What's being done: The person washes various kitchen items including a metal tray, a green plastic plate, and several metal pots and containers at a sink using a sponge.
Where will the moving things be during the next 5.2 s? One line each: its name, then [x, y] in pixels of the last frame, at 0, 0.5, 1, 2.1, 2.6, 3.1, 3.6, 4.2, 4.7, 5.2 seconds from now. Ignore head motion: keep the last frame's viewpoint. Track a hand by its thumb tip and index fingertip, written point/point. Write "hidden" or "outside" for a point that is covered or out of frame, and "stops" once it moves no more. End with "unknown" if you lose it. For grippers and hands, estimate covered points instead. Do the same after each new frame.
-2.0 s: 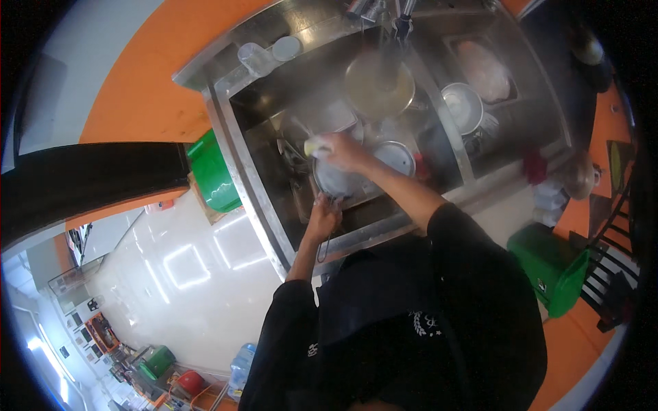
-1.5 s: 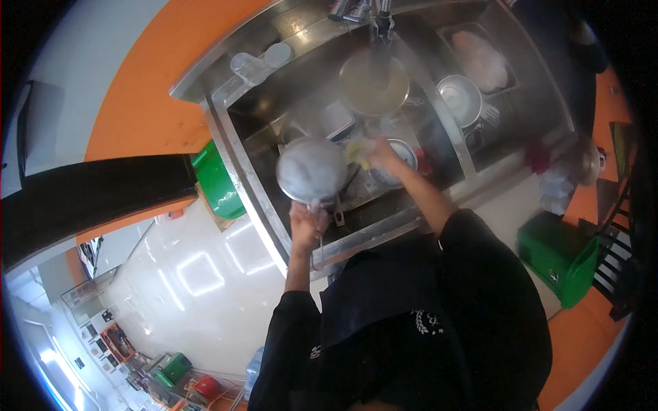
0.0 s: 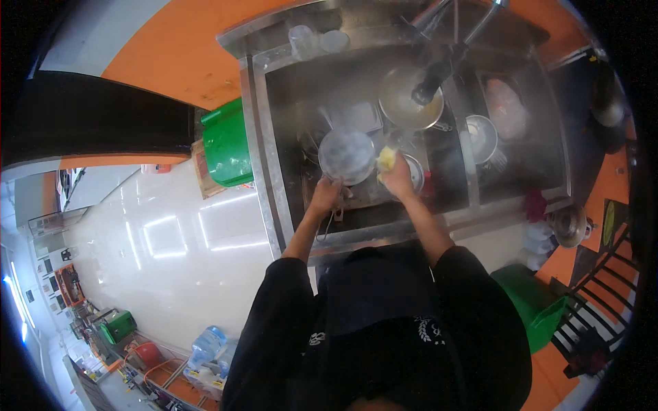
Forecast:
metal mesh strainer: [347, 157] [353, 154] [354, 153] [293, 142] [307, 146] [476, 140] [472, 137] [478, 135] stops
yellow sponge: [387, 159] [346, 175] [362, 164] [346, 176] [379, 188] [525, 205] [494, 182] [500, 168] [410, 195] [406, 186]
rectangular steel container: [356, 118] [356, 118] [356, 118] [356, 118] [356, 118] [356, 118] [356, 118] [356, 118] [356, 118] [326, 103]
left hand: [345, 183]/[345, 186] [348, 183]/[349, 184] [347, 176]/[346, 176] [320, 152]/[330, 160] [353, 162]/[355, 164] [395, 183]/[396, 182] [386, 181]/[385, 181] [361, 176]/[357, 173] [357, 137]/[356, 132] [320, 102]/[318, 101]
right hand: [376, 165]/[381, 154] [356, 171]/[351, 161] [362, 165]/[365, 159] [349, 185]/[352, 173] [378, 197]/[377, 182] [516, 203]/[511, 199] [492, 177]/[489, 178] [493, 169]/[493, 168] [405, 196]/[410, 185] [402, 187]/[409, 176]

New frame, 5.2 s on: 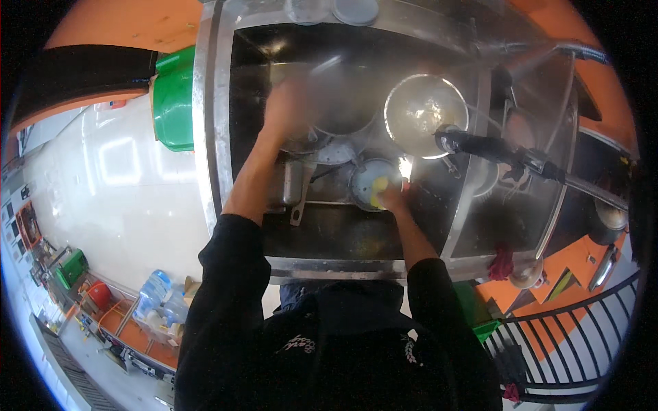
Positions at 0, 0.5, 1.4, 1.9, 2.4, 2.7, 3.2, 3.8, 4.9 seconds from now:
yellow sponge: [379, 190] [371, 177] [348, 182] [324, 188] [318, 166] [296, 174] [342, 163] [346, 168] [335, 184]
rectangular steel container: [317, 95] [302, 118] [322, 199] [331, 227] [326, 244] [305, 249] [285, 178] [290, 170] [303, 178]
left hand: [309, 87]/[307, 82] [283, 125]/[280, 122] [307, 183]/[318, 175] [313, 206]/[314, 195] [305, 223]/[304, 212] [287, 222]/[288, 214] [244, 169]/[260, 158] [256, 173]/[272, 159] [287, 179]/[288, 171]
right hand: [375, 191]/[386, 179] [371, 190]/[376, 175] [314, 209]/[314, 190] [320, 202]/[319, 179] [316, 182]/[319, 174] [302, 186]/[307, 167] [351, 158]/[337, 147] [330, 173]/[347, 162] [289, 205]/[287, 191]

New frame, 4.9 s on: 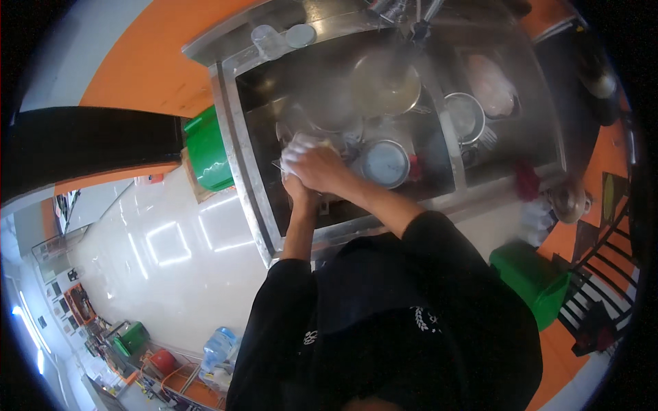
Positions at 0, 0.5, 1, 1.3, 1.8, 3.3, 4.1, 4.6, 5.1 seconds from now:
yellow sponge: [323, 146] [343, 158] hidden hidden hidden [362, 149] [337, 165] [332, 208] [347, 218]
rectangular steel container: [303, 156] [309, 164] [308, 169] [321, 177] [326, 185] [320, 178] [327, 191] [341, 189] [337, 193]
left hand: [295, 165]/[296, 162] [290, 170]/[295, 157] [282, 176]/[289, 171] [277, 166]/[291, 167] [308, 166]/[318, 163] [326, 205]/[335, 196] [303, 191]/[292, 176] [313, 194]/[300, 177] [314, 198]/[298, 182]
right hand: [295, 172]/[291, 164] [342, 164]/[340, 157] [347, 158]/[342, 148] [333, 140]/[332, 136] [355, 136]/[347, 134] [355, 160]/[358, 153] [341, 172]/[346, 153] [324, 203]/[318, 199] [345, 224]/[347, 222]

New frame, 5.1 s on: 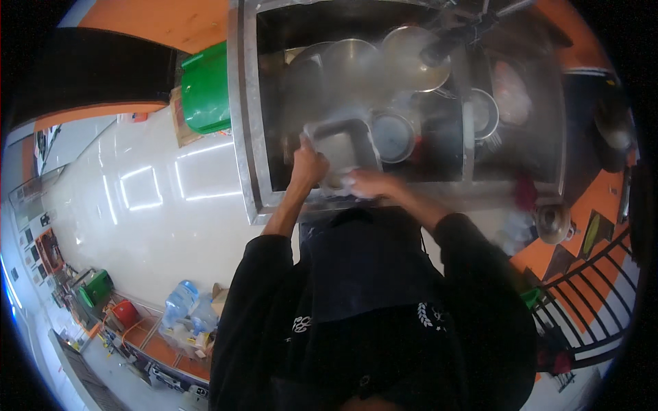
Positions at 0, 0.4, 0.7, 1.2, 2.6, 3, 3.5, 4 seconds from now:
yellow sponge: [347, 183] [349, 180] [359, 130] hidden [327, 149] [329, 129] [354, 125] [350, 127]
left hand: [318, 154]/[303, 134] [319, 156]/[301, 134] [323, 154]/[309, 130] [316, 155]/[301, 133] [321, 158]/[306, 145] stops
right hand: [343, 188]/[345, 187] [359, 181]/[358, 181] [366, 159]/[369, 157] [319, 165]/[316, 162] [318, 159]/[317, 158] [335, 133]/[335, 117] [337, 147]/[333, 136] [350, 148]/[345, 140]

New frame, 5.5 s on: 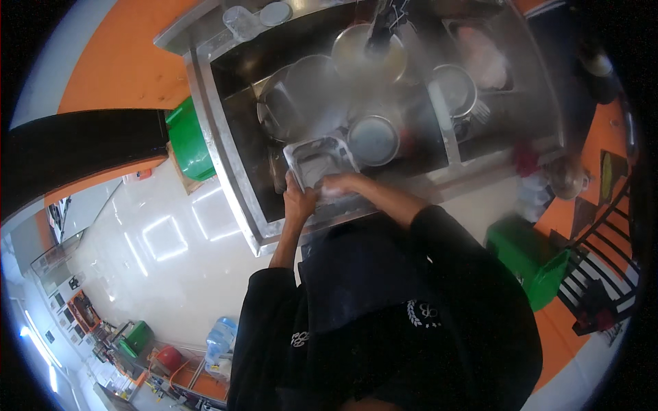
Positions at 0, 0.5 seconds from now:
yellow sponge: [328, 188] [373, 148]
rectangular steel container: [322, 167] [290, 154]
left hand: [303, 189]/[287, 172] [278, 178]/[260, 164]
right hand: [319, 195]/[319, 194] [366, 143]/[371, 138]

